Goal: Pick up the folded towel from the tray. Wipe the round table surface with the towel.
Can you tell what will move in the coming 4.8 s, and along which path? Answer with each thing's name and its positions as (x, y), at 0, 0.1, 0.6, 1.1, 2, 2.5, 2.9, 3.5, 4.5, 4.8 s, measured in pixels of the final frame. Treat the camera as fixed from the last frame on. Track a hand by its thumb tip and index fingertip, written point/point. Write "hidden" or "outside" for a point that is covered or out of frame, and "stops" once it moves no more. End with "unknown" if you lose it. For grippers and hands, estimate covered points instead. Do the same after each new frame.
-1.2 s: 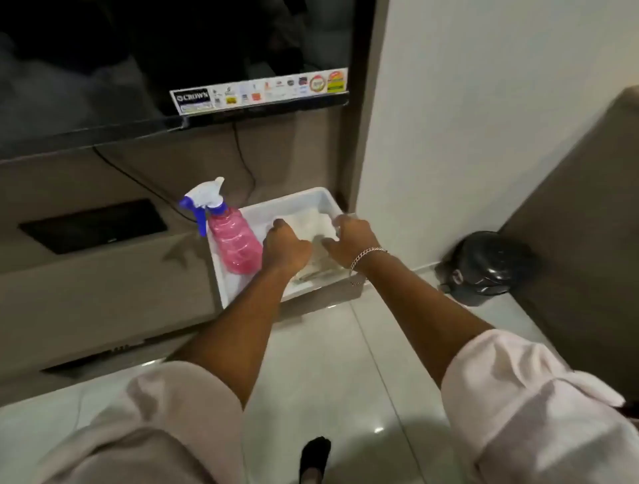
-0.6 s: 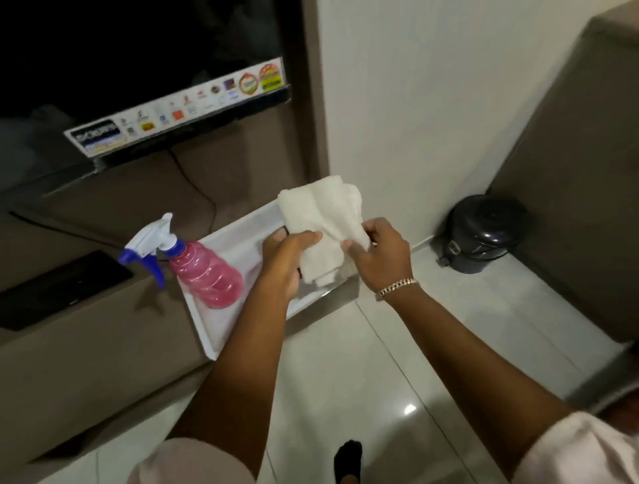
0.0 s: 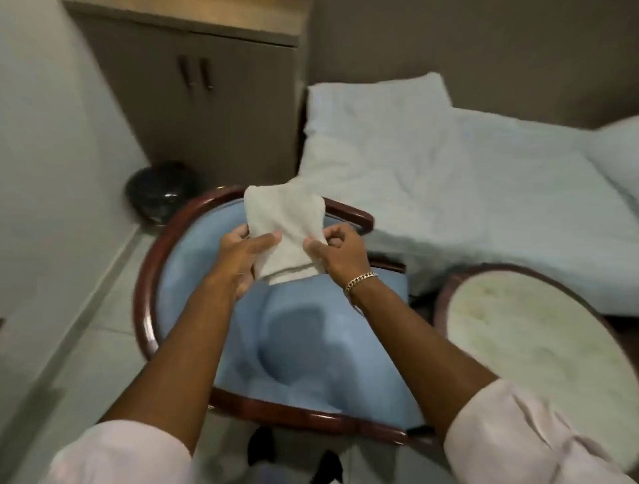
folded white towel: (286, 232) (348, 243) (501, 326) (543, 336) (546, 377) (541, 401) (542, 335) (488, 333) (466, 287) (460, 291)
left hand: (281, 241)/(277, 229) (340, 251)/(337, 240) (503, 339)/(479, 318) (511, 389)/(483, 328) (510, 389)/(480, 325) (510, 390)/(483, 324) (507, 388)/(482, 324) (505, 342)/(480, 322) (485, 291)/(468, 271) (475, 298)/(461, 278)
right hand: (304, 244)/(323, 241) (364, 258)/(381, 258) (519, 340)/(525, 337) (530, 345)/(531, 329) (536, 392)/(535, 369) (522, 410)/(527, 386) (525, 335)/(535, 323) (516, 355)/(514, 336) (475, 357)/(490, 326) (475, 359)/(490, 326)

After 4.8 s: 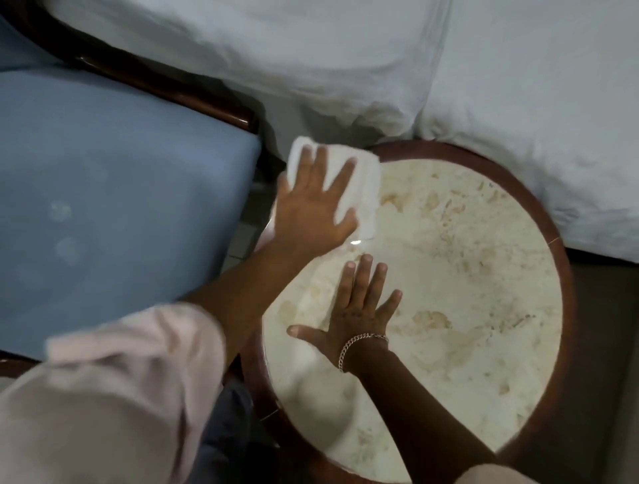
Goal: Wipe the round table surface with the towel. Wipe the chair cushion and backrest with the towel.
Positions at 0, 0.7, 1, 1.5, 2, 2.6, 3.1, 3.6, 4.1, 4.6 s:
folded white towel: (329, 190) (253, 343) (270, 400) (245, 375) (29, 259) (65, 252) (74, 220) (77, 288) (20, 270) outside
left hand: (350, 210)/(343, 163) (274, 357)/(255, 314) (294, 414)/(272, 368) (220, 396)/(235, 355) outside outside outside outside outside unknown
right hand: (290, 323)/(358, 263) (289, 327)/(353, 263) (297, 323)/(355, 263) (237, 399)/(267, 374) (64, 267)/(111, 247) (30, 283)/(54, 231) (35, 237)/(68, 189) (94, 335)/(38, 299) outside/(9, 268) outside

